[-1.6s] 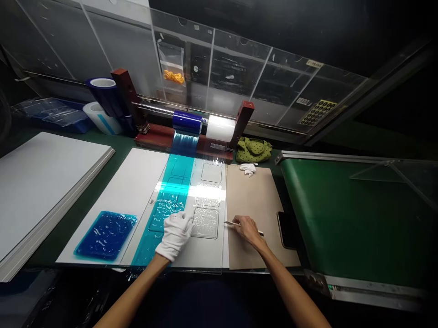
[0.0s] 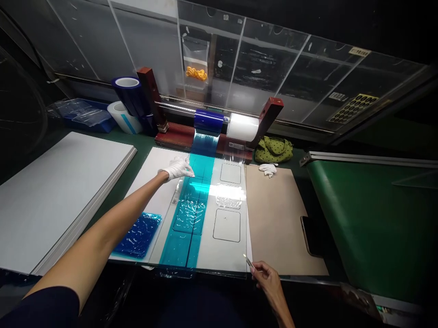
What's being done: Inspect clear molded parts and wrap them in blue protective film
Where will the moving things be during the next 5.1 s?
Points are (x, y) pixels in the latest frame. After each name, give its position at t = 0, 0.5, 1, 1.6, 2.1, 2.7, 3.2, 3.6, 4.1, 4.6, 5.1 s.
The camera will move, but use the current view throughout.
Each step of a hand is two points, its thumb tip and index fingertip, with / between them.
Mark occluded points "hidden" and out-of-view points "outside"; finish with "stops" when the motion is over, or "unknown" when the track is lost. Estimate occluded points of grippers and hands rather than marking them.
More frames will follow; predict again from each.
slim utility knife: (252, 266) (236, 248) (196, 234) (219, 241) (227, 260) (219, 258) (202, 204) (203, 198) (229, 225) (214, 237) (223, 252)
cut square of blue film: (180, 249) (180, 249) (180, 249) (179, 251) (142, 242) (136, 233) (132, 234) (132, 234) (132, 234) (132, 234) hidden
film-covered clear square part: (189, 216) (189, 216) (189, 216) (189, 216) (189, 216) (189, 216) (189, 216) (189, 216) (189, 216) (169, 223) (148, 230)
right hand: (250, 267)/(250, 270) (233, 248)/(230, 243) (181, 232)/(175, 232) (211, 237)/(205, 239) (218, 253)/(215, 251) (211, 252)/(208, 248) (193, 201)/(188, 201) (193, 197)/(188, 199) (225, 222)/(219, 218) (208, 237)/(206, 235) (219, 251)/(218, 248)

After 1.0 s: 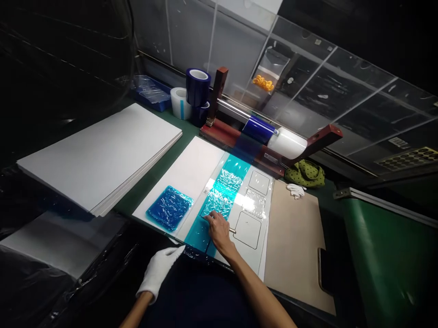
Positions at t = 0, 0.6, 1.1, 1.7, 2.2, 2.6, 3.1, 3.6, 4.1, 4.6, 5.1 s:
slim utility knife: (223, 227) (242, 241) (251, 260) (245, 255) (233, 202) (233, 196) (253, 230) (240, 236) (247, 252) (247, 253) (279, 244)
cut square of blue film: (201, 234) (203, 236) (178, 217) (171, 207) (169, 207) (169, 207) (169, 207) (169, 207) hidden hidden hidden
film-covered clear square part: (217, 205) (217, 205) (217, 205) (217, 205) (217, 205) (217, 205) (217, 205) (199, 207) (179, 209) (172, 208) (171, 202)
left hand: (183, 248)/(182, 255) (188, 247)/(188, 250) (162, 225)/(161, 224) (153, 209)/(149, 204) unknown
right hand: (211, 220)/(204, 218) (235, 234)/(228, 234) (244, 251)/(239, 248) (239, 248)/(234, 243) (226, 196)/(220, 194) (225, 192)/(219, 193) (250, 225)/(244, 220) (234, 233)/(231, 231) (244, 250)/(241, 246) (245, 252)/(242, 249) (276, 239)/(273, 235)

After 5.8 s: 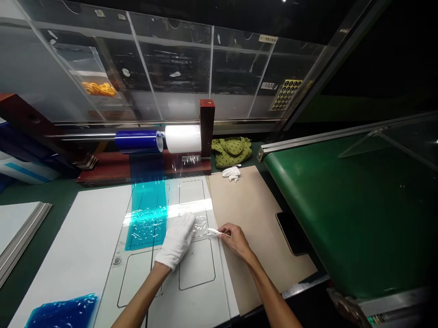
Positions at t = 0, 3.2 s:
film-covered clear square part: (196, 224) outside

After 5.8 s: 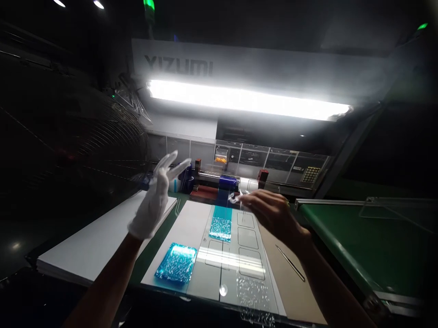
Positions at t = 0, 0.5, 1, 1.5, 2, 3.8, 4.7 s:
slim utility knife: (291, 263) (291, 263) (291, 263) (291, 263) (291, 263) (291, 263) (261, 286)
clear molded square part: (202, 179) (208, 240) (201, 248) (202, 253) (206, 245) (240, 251) (253, 287)
clear molded square part: (264, 208) (248, 250) (244, 252) (241, 256) (245, 244) (269, 228) (269, 228)
clear curly plastic sprue: (235, 198) (225, 241) (219, 245) (218, 240) (223, 241) hidden hidden
right hand: (246, 207)/(238, 203) (231, 241)/(228, 243) (247, 281)/(235, 220) (242, 284)/(235, 224) (246, 269)/(238, 216) (274, 236)/(275, 227) outside/(262, 295)

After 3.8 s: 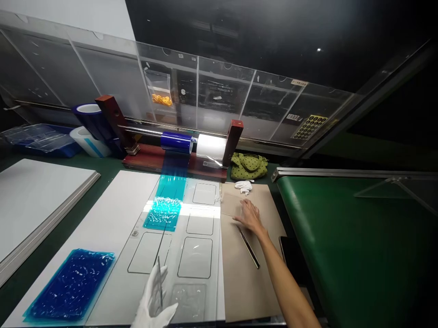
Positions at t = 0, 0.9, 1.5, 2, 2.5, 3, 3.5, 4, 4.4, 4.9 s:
slim utility knife: (248, 247) outside outside hidden outside outside (265, 307) (251, 270) stops
clear molded square part: (159, 282) outside hidden hidden hidden outside outside outside outside (192, 259)

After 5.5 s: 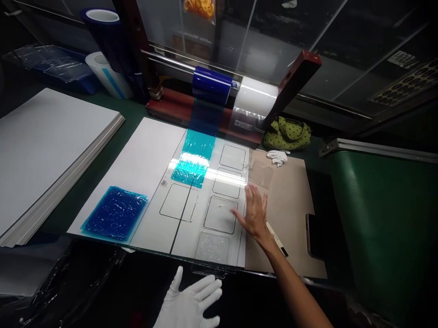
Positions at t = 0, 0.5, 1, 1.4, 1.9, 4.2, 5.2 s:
slim utility knife: (276, 239) (276, 239) (276, 239) (276, 239) (276, 239) (277, 239) outside
clear molded square part: (261, 174) (260, 167) (215, 272) (177, 317) (154, 296) (155, 280) outside
clear curly plastic sprue: hidden (249, 165) (242, 292) outside (165, 322) hidden hidden
left hand: (208, 313)/(221, 302) (183, 276)/(220, 279) outside/(197, 244) outside/(169, 326) outside/(152, 290) (150, 290)/(163, 237) outside
right hand: (235, 206)/(246, 187) (255, 162)/(252, 164) (265, 288)/(251, 286) outside/(206, 299) (164, 323)/(167, 322) (286, 264)/(284, 262) unknown

